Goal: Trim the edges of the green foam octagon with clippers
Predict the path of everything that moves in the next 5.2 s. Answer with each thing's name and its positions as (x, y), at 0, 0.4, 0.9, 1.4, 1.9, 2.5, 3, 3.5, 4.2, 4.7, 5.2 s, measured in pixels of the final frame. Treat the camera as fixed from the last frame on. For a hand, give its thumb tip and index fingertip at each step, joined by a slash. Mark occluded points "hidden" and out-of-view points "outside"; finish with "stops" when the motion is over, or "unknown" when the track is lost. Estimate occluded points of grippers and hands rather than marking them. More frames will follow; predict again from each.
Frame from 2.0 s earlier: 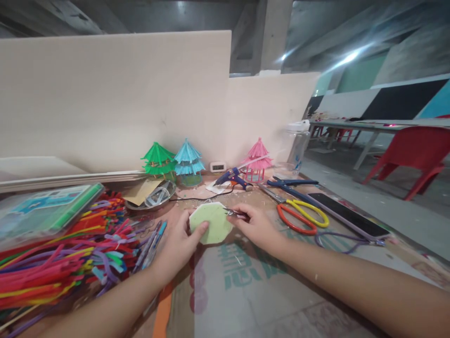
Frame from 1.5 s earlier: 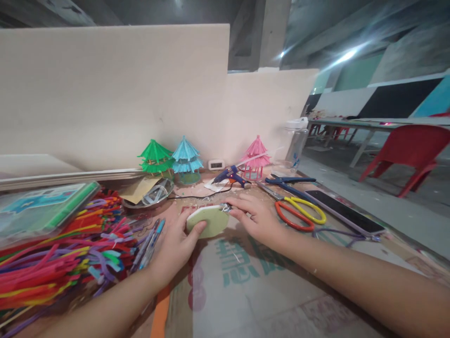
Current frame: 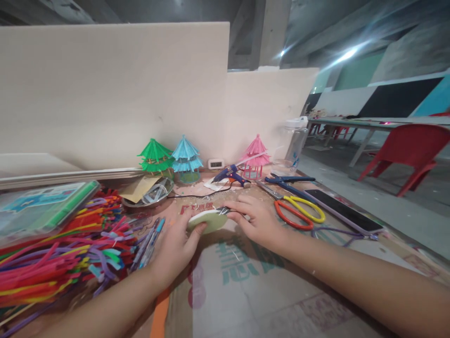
green foam octagon: (208, 222) (208, 223) (207, 222) (208, 222) (208, 222) (208, 224) (208, 222) (206, 221) (212, 232) (215, 221) (214, 225)
small metal clippers: (226, 211) (225, 213) (224, 211) (225, 212) (224, 213) (223, 214) (230, 199) (231, 211) (233, 211) (239, 208) (237, 214)
left hand: (202, 224)/(203, 215) (202, 227)/(204, 220) (202, 225)/(203, 221) (203, 225)/(203, 219) (202, 227)/(204, 223) (203, 226)/(205, 222) (203, 220)/(200, 215) (202, 216)/(201, 213) (191, 203)/(197, 220) (205, 221)/(204, 217) (195, 213)/(196, 226)
right hand: (229, 212)/(220, 206) (227, 215)/(219, 209) (227, 214)/(219, 209) (227, 215)/(219, 208) (227, 216)/(219, 210) (227, 218)/(218, 210) (231, 202)/(224, 200) (222, 214)/(223, 219) (225, 214)/(233, 224) (229, 210)/(229, 216) (230, 213)/(228, 217)

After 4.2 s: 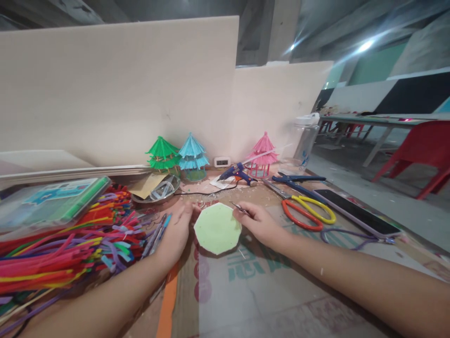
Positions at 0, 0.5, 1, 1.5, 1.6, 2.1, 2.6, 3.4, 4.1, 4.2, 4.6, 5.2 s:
green foam octagon: (218, 228) (221, 218) (220, 221) (218, 216) (213, 213) (215, 213) (215, 213) (214, 213) (212, 214) (213, 213) (216, 217) (215, 214)
small metal clippers: (240, 208) (246, 206) (243, 211) (244, 204) (239, 210) (231, 209) (230, 212) (229, 212) (236, 197) (236, 199) (240, 213) (230, 212)
left hand: (198, 199)/(203, 217) (211, 217)/(210, 214) (202, 209)/(202, 222) (211, 216)/(210, 211) (207, 215)/(210, 213) (200, 220)/(213, 214) (195, 221)/(211, 211) (196, 220)/(212, 211) (205, 212)/(207, 210) (206, 212)/(207, 211) (209, 219)/(209, 212) (198, 222)/(213, 212)
right hand: (231, 212)/(239, 221) (236, 207)/(235, 213) (237, 211)/(234, 214) (235, 205)/(236, 214) (234, 211)/(230, 209) (236, 212)/(228, 205) (234, 214)/(226, 208) (233, 213)/(226, 208) (240, 201)/(233, 197) (238, 202)/(232, 199) (234, 214)/(230, 213) (233, 213)/(225, 207)

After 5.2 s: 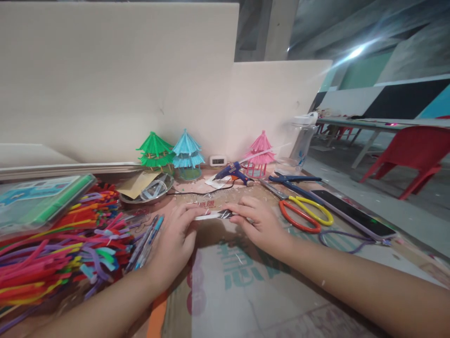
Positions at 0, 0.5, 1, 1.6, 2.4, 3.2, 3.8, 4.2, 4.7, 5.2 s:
left hand: (192, 225)/(209, 215) (191, 225)/(211, 216) (191, 224)/(210, 216) (194, 222)/(209, 214) (203, 219)/(207, 213) stops

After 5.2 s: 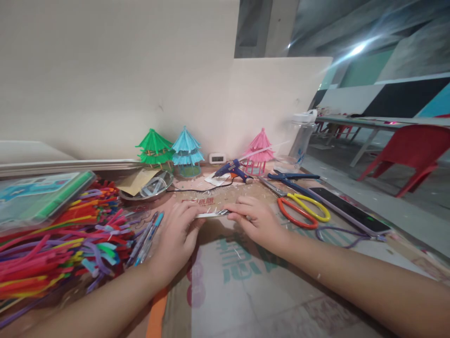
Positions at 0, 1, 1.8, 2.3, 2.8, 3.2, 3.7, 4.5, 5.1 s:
small metal clippers: (225, 212) (226, 209) (226, 206) (234, 210) (226, 210) (225, 213) (224, 214) (234, 210) (228, 206)

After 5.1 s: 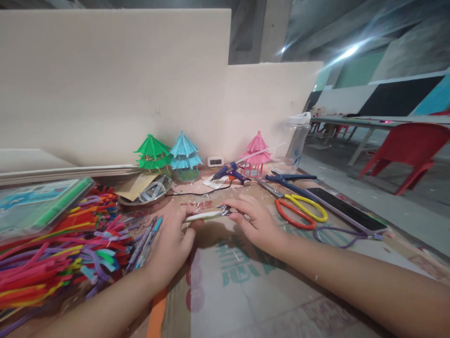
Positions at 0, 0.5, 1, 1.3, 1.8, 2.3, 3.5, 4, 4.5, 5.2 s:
green foam octagon: (205, 215) (206, 218) (207, 219) (205, 217) (207, 220) stops
small metal clippers: (226, 209) (223, 214) (223, 215) (224, 213) (222, 217) (223, 216) (221, 221) (222, 221) (228, 202) (232, 216)
left hand: (195, 221)/(199, 217) (194, 222)/(199, 219) (197, 223)/(200, 219) (194, 222)/(198, 217) (192, 227)/(200, 221) (197, 225)/(202, 220) (199, 229)/(204, 225) (201, 229)/(205, 226) (203, 220)/(203, 216) (205, 223)/(205, 217)
right hand: (230, 212)/(221, 206) (227, 216)/(218, 212) (227, 217)/(220, 214) (229, 214)/(220, 209) (227, 219)/(219, 214) (229, 217)/(220, 212) (225, 224)/(217, 218) (226, 223)/(218, 219) (231, 206)/(222, 201) (229, 216)/(223, 217)

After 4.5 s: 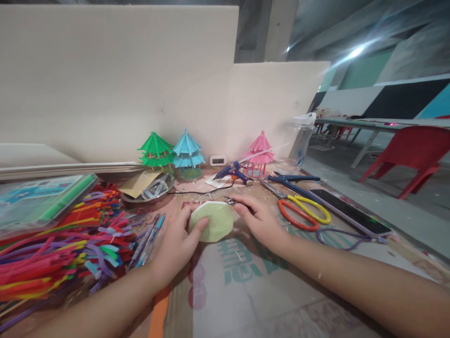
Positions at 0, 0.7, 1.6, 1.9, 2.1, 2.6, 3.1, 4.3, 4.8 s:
small metal clippers: (231, 201) (235, 214) (225, 216) (225, 216) (227, 211) (225, 218) (228, 208) (226, 215) (226, 216)
left hand: (206, 218)/(205, 214) (208, 221)/(208, 216) (197, 223)/(211, 217) (199, 223)/(210, 219) (200, 222)/(210, 218) (198, 225)/(211, 219) (204, 220)/(209, 215) (203, 222)/(208, 218) (206, 223)/(210, 224)
right hand: (234, 205)/(225, 200) (232, 215)/(226, 216) (231, 217)/(224, 213) (230, 217)/(223, 213) (232, 214)/(224, 209) (230, 219)/(222, 214) (232, 209)/(223, 206) (231, 217)/(223, 210) (230, 219)/(224, 212)

